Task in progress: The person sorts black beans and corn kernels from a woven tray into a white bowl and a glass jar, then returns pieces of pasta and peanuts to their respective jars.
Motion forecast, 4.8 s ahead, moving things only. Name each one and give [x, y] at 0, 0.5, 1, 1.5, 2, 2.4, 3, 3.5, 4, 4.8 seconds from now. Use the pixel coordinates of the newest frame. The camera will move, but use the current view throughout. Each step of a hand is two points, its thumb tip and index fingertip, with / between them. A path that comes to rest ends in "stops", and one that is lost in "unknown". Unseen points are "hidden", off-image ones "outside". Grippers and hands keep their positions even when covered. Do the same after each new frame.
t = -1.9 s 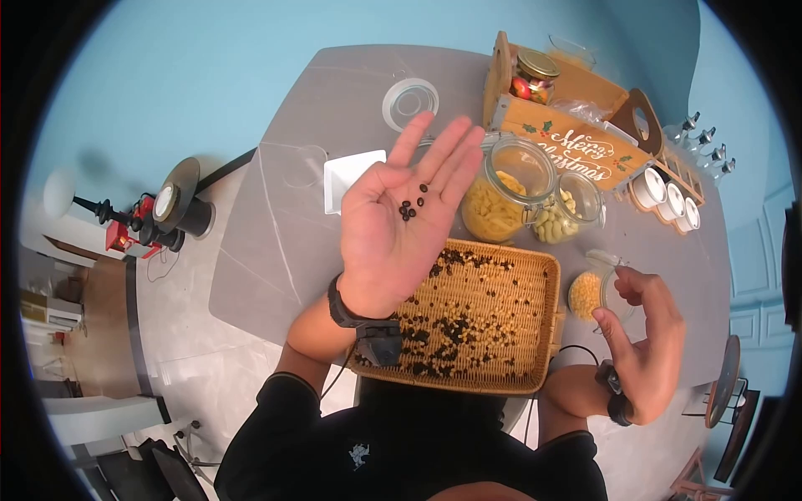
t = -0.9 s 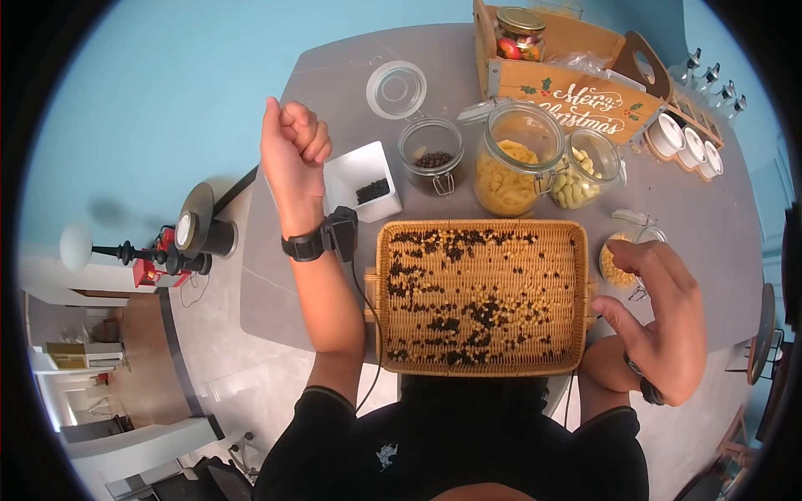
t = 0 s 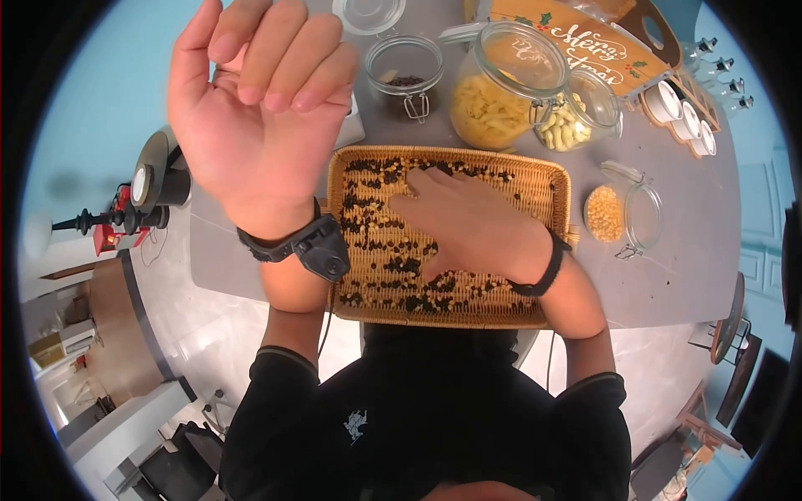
left hand: outside/[204, 72] [217, 12]/[199, 81] [200, 22]/[194, 87] [266, 21]/[256, 73] [522, 115]/[587, 145] [517, 119]/[595, 171] [521, 105]/[591, 152] [512, 101]/[586, 145] [508, 96]/[586, 141] [504, 95]/[593, 146]
right hand: [430, 265]/[400, 207] [409, 267]/[376, 216] [411, 267]/[388, 257] [441, 218]/[441, 216] [574, 217]/[563, 191] [571, 230]/[568, 183] [573, 236]/[582, 185] [571, 232]/[578, 211] [577, 224]/[570, 191] [548, 208]/[560, 189]

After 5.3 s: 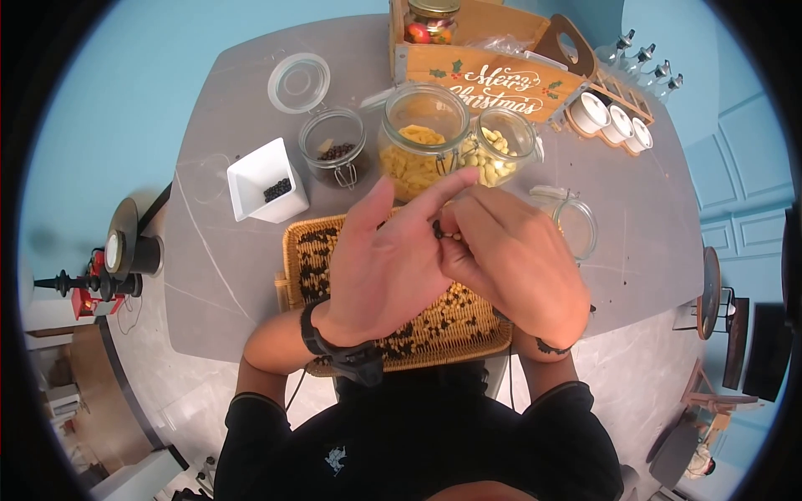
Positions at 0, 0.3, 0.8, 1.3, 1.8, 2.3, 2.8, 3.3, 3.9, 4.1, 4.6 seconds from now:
handful of dark beans with a few corn kernels: [439, 230] [439, 228] [452, 240] [445, 230] [442, 227] [459, 252] [456, 264] [448, 255] [451, 263] [452, 262] hidden
left hand: [375, 166]/[479, 176] [326, 177]/[461, 164] [348, 180]/[474, 172] [334, 161]/[474, 162] [349, 159]/[470, 160] [431, 179]/[500, 202] [428, 179]/[499, 197] [414, 177]/[495, 192] [408, 174]/[496, 193] [415, 177]/[498, 197] [395, 205]/[414, 271]
right hand: [454, 245]/[461, 227] [456, 244]/[461, 227] [482, 241]/[491, 227] [625, 223]/[628, 224] [631, 220]/[636, 211] [533, 264]/[525, 240] [479, 262]/[471, 242] [495, 257]/[497, 234] [471, 269]/[458, 244] [473, 261]/[463, 239] [502, 232]/[507, 216]

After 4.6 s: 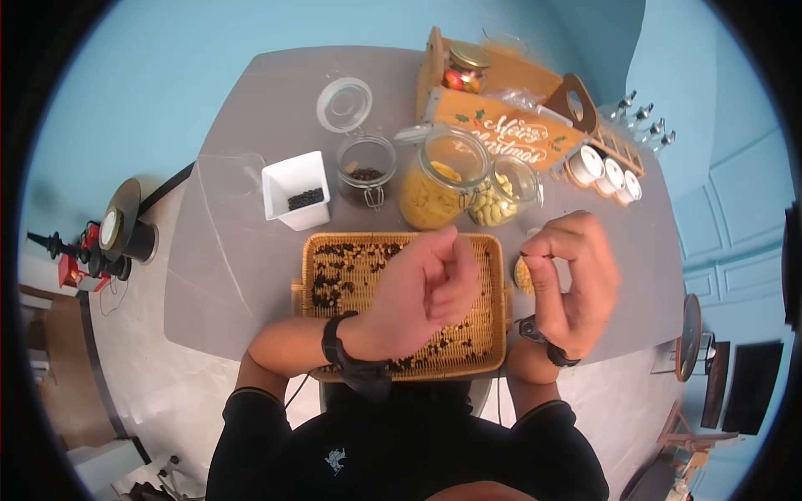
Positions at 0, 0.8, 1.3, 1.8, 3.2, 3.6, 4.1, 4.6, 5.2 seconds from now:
left hand: [439, 223]/[453, 275] [437, 300]/[402, 374] [415, 287]/[386, 369] [330, 165]/[373, 160] [293, 116]/[306, 125] [272, 156]/[295, 102] [116, 344]/[59, 204] [159, 460]/[70, 224] [174, 483]/[64, 244]
right hand: [521, 252]/[528, 238] [385, 146]/[372, 133] [388, 150]/[375, 142] [493, 263]/[492, 234] [523, 307]/[537, 261] [521, 307]/[530, 260] [498, 308]/[506, 257] [461, 321]/[448, 267] [455, 306]/[435, 265]

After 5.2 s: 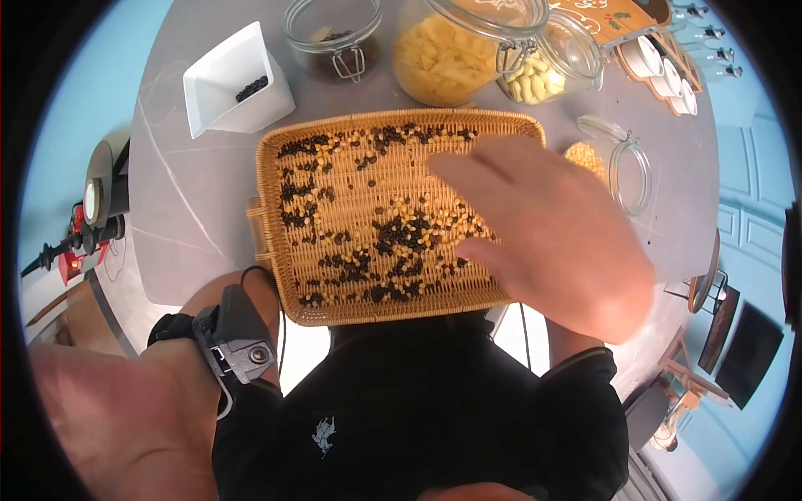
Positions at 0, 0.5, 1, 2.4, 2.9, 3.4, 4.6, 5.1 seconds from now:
right hand: [484, 237]/[451, 170] [400, 222]/[374, 216] [389, 237]/[382, 238] [398, 206]/[391, 199] [550, 217]/[538, 198] [580, 266]/[577, 245] [562, 208]/[562, 173] [549, 194]/[555, 170]

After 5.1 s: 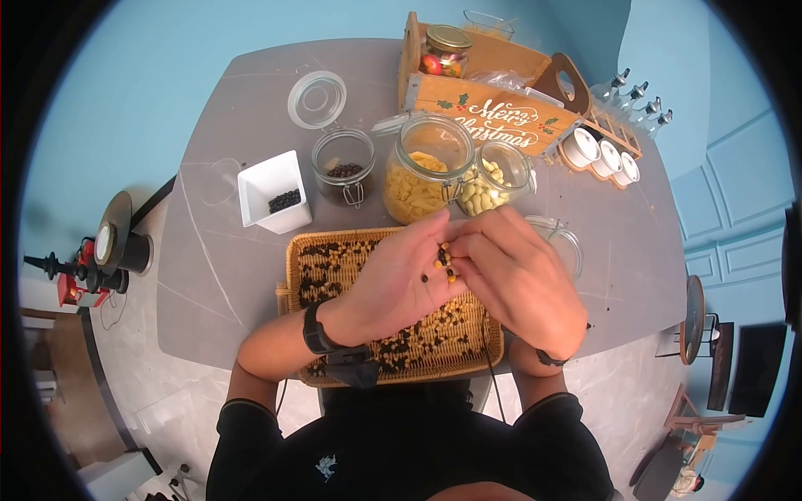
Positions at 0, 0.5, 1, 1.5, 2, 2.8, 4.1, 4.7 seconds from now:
handful of mixed black beans and corn kernels: [445, 263] [443, 270] [447, 276] [453, 270] [454, 275] [457, 278] [460, 275] [455, 279]
left hand: [438, 209]/[485, 218] [438, 219]/[478, 232] [446, 222]/[487, 236] [452, 219]/[500, 232] [456, 226]/[496, 239] [457, 227]/[504, 235] [470, 224]/[507, 242] [438, 203]/[499, 231]
right hand: [466, 267]/[466, 253] [466, 279]/[457, 259] [467, 285]/[463, 263] [492, 272]/[499, 258] [470, 285]/[476, 261] [475, 291]/[471, 259] [614, 247]/[622, 235] [479, 279]/[475, 263]

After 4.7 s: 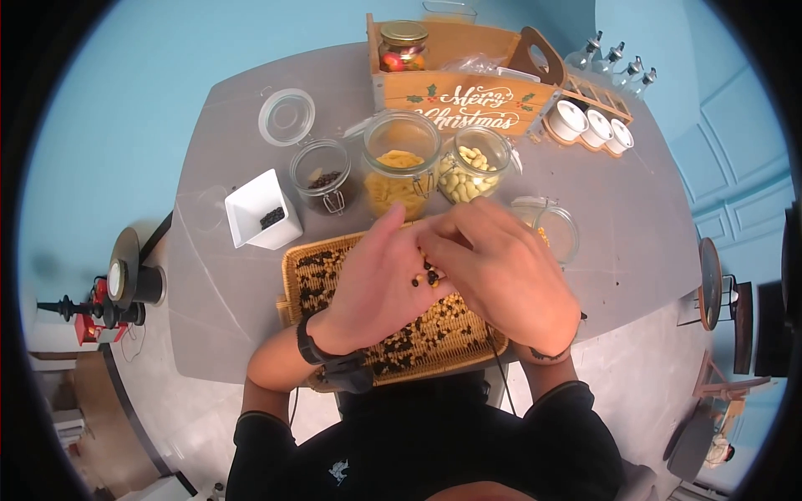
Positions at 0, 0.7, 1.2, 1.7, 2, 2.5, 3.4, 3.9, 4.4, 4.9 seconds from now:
handful of mixed black beans and corn kernels: [429, 273] [419, 267] [421, 277] [412, 282] [406, 277] [403, 276] [429, 262] [426, 262] [415, 255] [406, 284]
left hand: [399, 200]/[471, 218] [396, 200]/[462, 211] [403, 208]/[465, 216] [403, 209]/[470, 219] [401, 206]/[470, 215] [396, 202]/[469, 214] [414, 212]/[475, 218] [406, 207]/[470, 213] [381, 200]/[457, 204] [405, 212]/[473, 215]
right hand: [453, 270]/[445, 255] [455, 268]/[446, 250] [448, 279]/[433, 263] [444, 287]/[435, 267] [439, 286]/[428, 265] [436, 282]/[423, 264] [588, 213]/[595, 202] [532, 258]/[524, 234] [445, 285]/[442, 274] [441, 296]/[433, 279]

